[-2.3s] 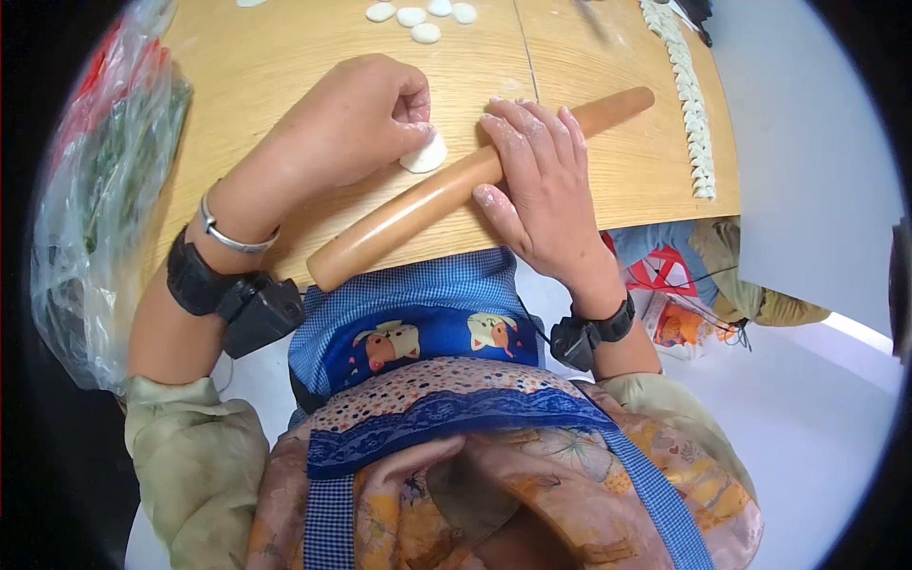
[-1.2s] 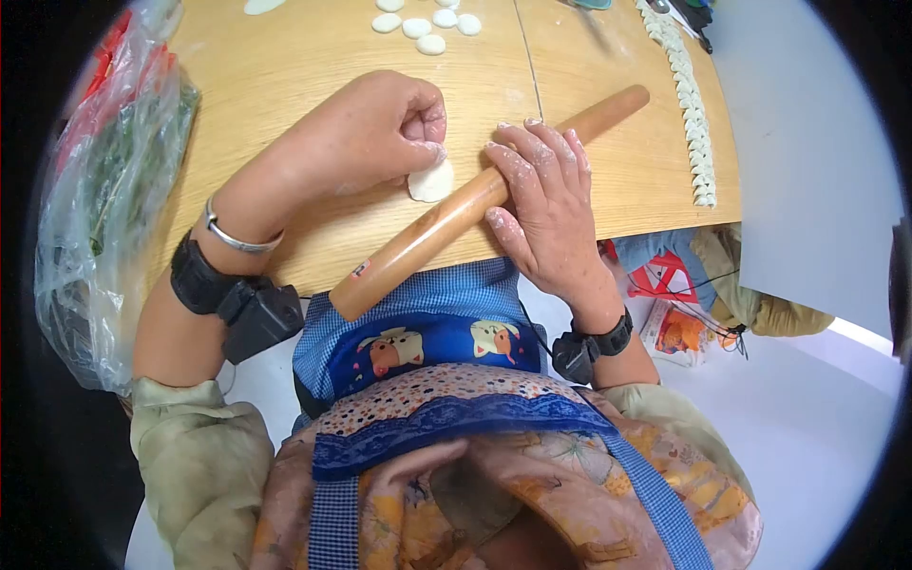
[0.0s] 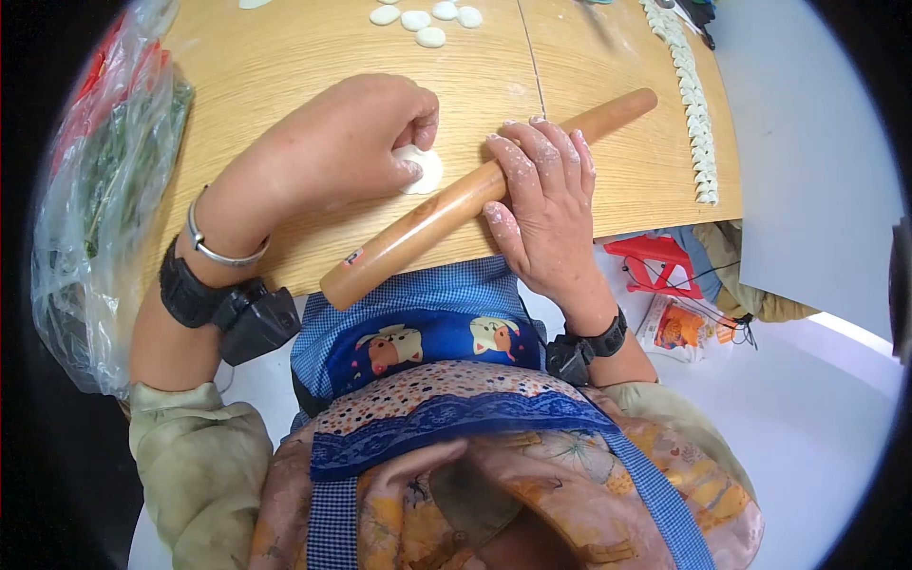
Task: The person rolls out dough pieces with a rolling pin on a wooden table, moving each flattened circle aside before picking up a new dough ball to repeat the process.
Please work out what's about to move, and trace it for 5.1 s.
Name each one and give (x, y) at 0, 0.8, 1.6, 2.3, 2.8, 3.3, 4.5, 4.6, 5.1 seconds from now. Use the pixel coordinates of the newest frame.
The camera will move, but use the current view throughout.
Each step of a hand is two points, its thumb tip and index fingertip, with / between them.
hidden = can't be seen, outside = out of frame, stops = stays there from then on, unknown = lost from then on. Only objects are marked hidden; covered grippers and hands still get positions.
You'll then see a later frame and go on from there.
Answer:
wooden rolling pin: (492, 181) (476, 166) (493, 180) (461, 146) (494, 175) (466, 154) (471, 158) (463, 149) (494, 175)
flat round dough wrapper: (419, 170) (428, 160) (422, 169) (423, 150) (430, 165) (432, 147) (426, 155) (435, 139) (431, 154)
left hand: (402, 157)/(409, 133) (430, 136)/(415, 130) (421, 147)/(412, 134) (420, 125)/(414, 120) (428, 147)/(420, 133) (428, 127)/(409, 125) (422, 133)/(415, 121) (418, 130)/(413, 118) (414, 125)/(422, 107)
right hand: (481, 207)/(492, 144) (459, 178)/(478, 110) (482, 208)/(495, 136) (443, 137)/(448, 84) (483, 198)/(491, 137) (449, 147)/(460, 96) (460, 158)/(476, 105) (447, 136)/(462, 87) (489, 195)/(506, 133)

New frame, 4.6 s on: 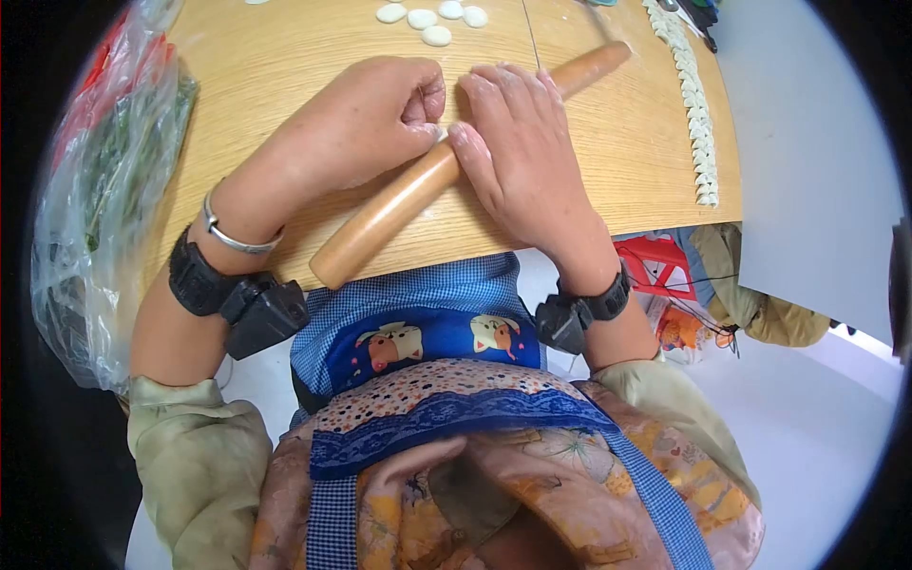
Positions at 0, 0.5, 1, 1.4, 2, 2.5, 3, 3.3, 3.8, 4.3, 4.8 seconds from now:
wooden rolling pin: (467, 147) (497, 174) (498, 173) (471, 149) (497, 174) (497, 172) (498, 173) (498, 172) (487, 164) (472, 143) (498, 178)
flat round dough wrapper: (440, 137) (436, 151) (444, 155) (433, 141) (439, 150) (420, 167) (424, 159) (424, 160) (435, 151) (435, 133) (431, 157)
left hand: (423, 127)/(419, 116) (420, 123)/(428, 105) (436, 136)/(422, 133) (431, 120)/(410, 120) (434, 129)/(426, 118) (423, 129)/(418, 112) (424, 131)/(415, 123) (428, 147)/(420, 133) (431, 126)/(414, 123) (420, 116)/(412, 112) (433, 131)/(419, 123)
right hand: (452, 134)/(468, 86) (493, 193)/(510, 132) (489, 192)/(507, 131) (460, 133)/(474, 87) (492, 187)/(507, 134) (492, 188)/(506, 135) (492, 188)/(506, 137) (492, 188)/(505, 137) (481, 166)/(498, 118) (455, 123)/(468, 97) (490, 200)/(500, 142)

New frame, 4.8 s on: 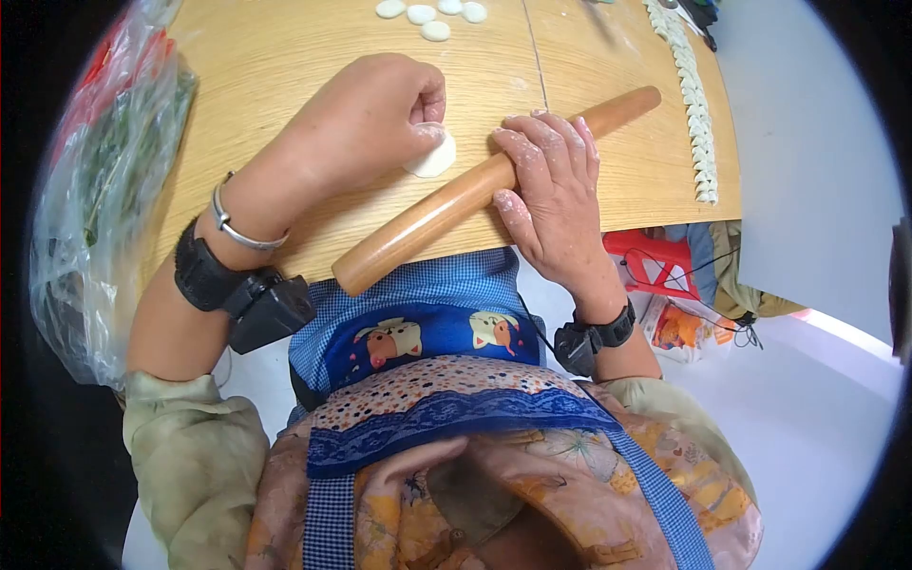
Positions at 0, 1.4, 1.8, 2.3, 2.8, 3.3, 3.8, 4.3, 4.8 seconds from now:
wooden rolling pin: (497, 172) (497, 167) (456, 122) (504, 165) (502, 164) (456, 120) (500, 162) (501, 160) (454, 117)
flat round dough wrapper: (430, 151) (443, 141) (443, 132) (444, 120) (432, 133) (432, 132) (432, 132) (435, 139) hidden
left hand: (432, 126)/(418, 118) (436, 119)/(416, 118) (421, 101)/(403, 99) (440, 98)/(421, 94) (433, 113)/(427, 109) (418, 99)/(410, 94) (424, 113)/(409, 104) (427, 127)/(427, 121) (422, 98)/(414, 93)
right hand: (490, 194)/(499, 137) (487, 186)/(498, 129) (426, 87)/(450, 67) (497, 189)/(505, 127) (495, 186)/(502, 125) (423, 88)/(446, 67) (496, 184)/(504, 120) (494, 181)/(503, 120) (422, 97)/(444, 53)

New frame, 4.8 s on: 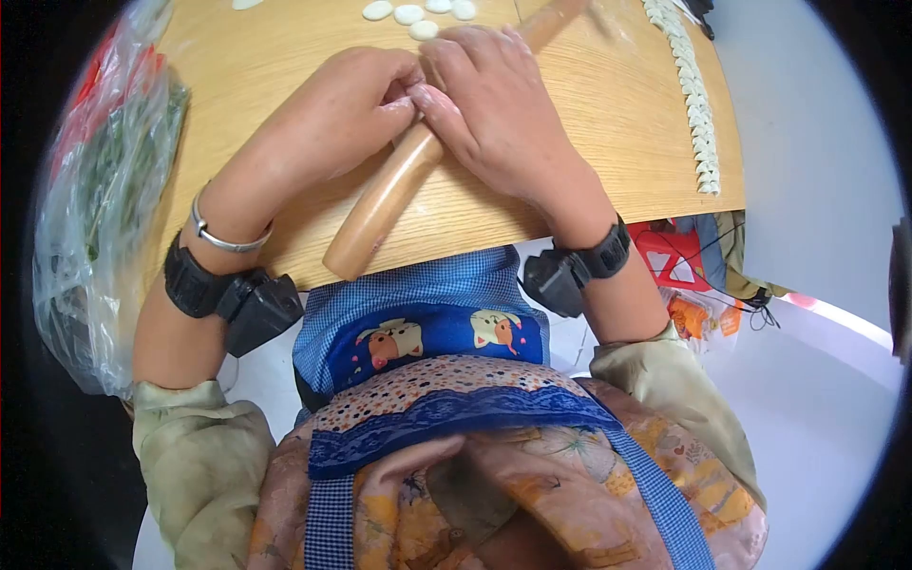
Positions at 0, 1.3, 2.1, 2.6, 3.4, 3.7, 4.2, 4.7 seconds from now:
wooden rolling pin: (445, 117) (499, 157) (470, 135) (480, 141) (497, 155) (495, 154) (448, 111) (495, 154)
flat round dough wrapper: hidden (423, 148) (416, 140) (418, 140) (412, 123) (419, 134) (421, 129) (423, 125)
left hand: (411, 99)/(403, 94) (411, 134)/(416, 123) (415, 111)/(402, 107) (410, 103)/(403, 100) (406, 130)/(422, 111) (413, 126)/(419, 109) (407, 97)/(405, 84) (419, 100)/(411, 92)
right hand: (410, 98)/(431, 52) (492, 180)/(499, 116) (450, 129)/(470, 85) (467, 157)/(476, 103) (489, 182)/(495, 116) (488, 180)/(495, 114) (410, 83)/(438, 61) (491, 190)/(495, 117)

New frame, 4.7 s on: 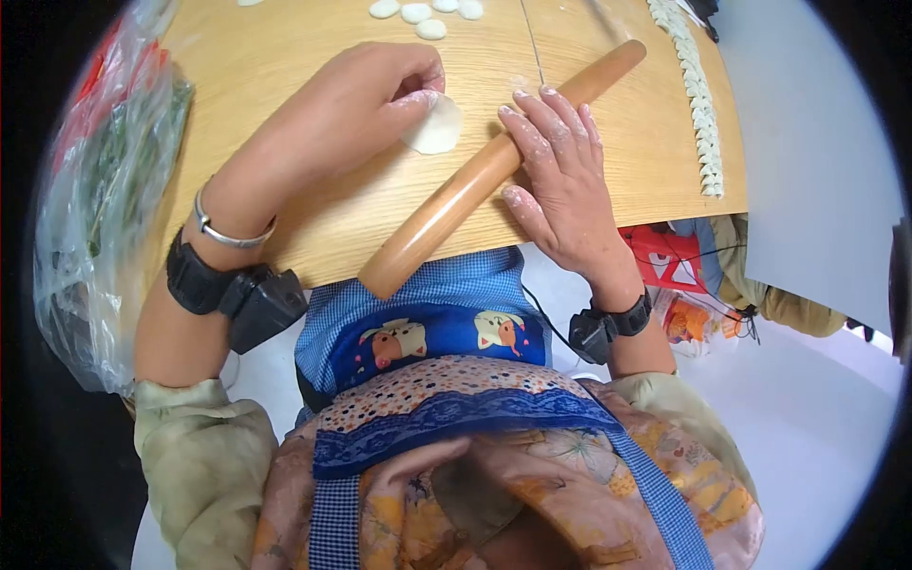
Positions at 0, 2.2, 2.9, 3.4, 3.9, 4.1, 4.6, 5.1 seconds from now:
wooden rolling pin: (502, 154) hidden hidden hidden (505, 152) (492, 142) (459, 107) (491, 144)
flat round dough wrapper: (430, 124) (427, 143) (425, 141) (428, 139) (429, 143) (426, 136) (425, 133) (424, 129)
left hand: (426, 99)/(418, 91) (406, 118)/(415, 96) (411, 114)/(428, 94) (417, 118)/(452, 86) (431, 118)/(421, 110) (424, 113)/(412, 107) (410, 97)/(403, 89) (420, 100)/(403, 97)

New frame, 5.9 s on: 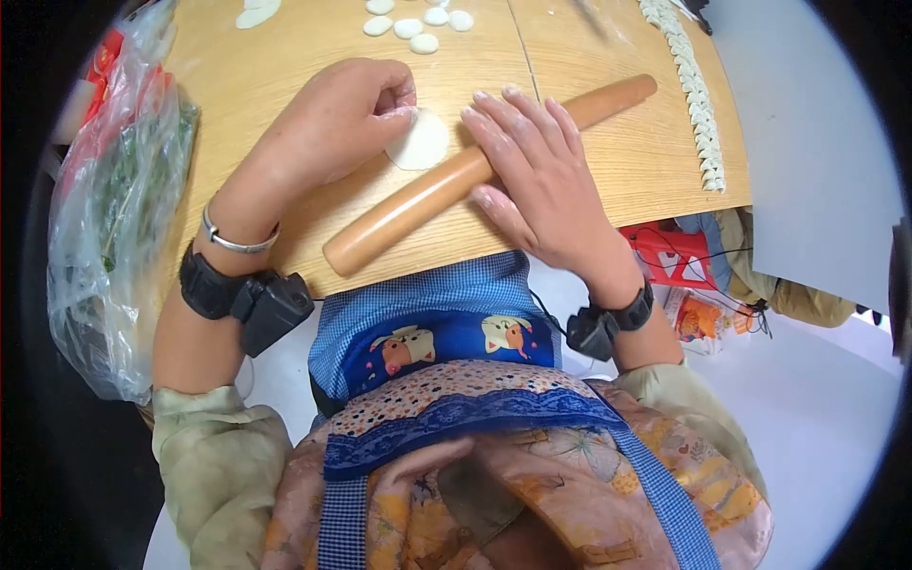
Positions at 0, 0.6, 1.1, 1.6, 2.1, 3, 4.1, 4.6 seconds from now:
wooden rolling pin: (487, 160) (523, 165) (542, 153) (547, 156) (544, 155) (529, 160) (543, 156) (545, 156)
flat round dough wrapper: (418, 140) (418, 131) (329, 13) (246, 2) stops
small dough piece: hidden outside outside outside outside (397, 135) hidden hidden
left hand: (408, 113)/(393, 112) (412, 109)/(401, 112) outside/(328, 2) outside/(212, 1) outside (435, 80)/(451, 52) (367, 64)/outside (381, 44)/(407, 4)
right hand: (475, 188)/(472, 117) (512, 200)/(514, 137) (512, 205)/(520, 135) (514, 208)/(523, 139) (514, 208)/(524, 140) (509, 201)/(518, 138) (512, 203)/(525, 143) (513, 204)/(526, 143)

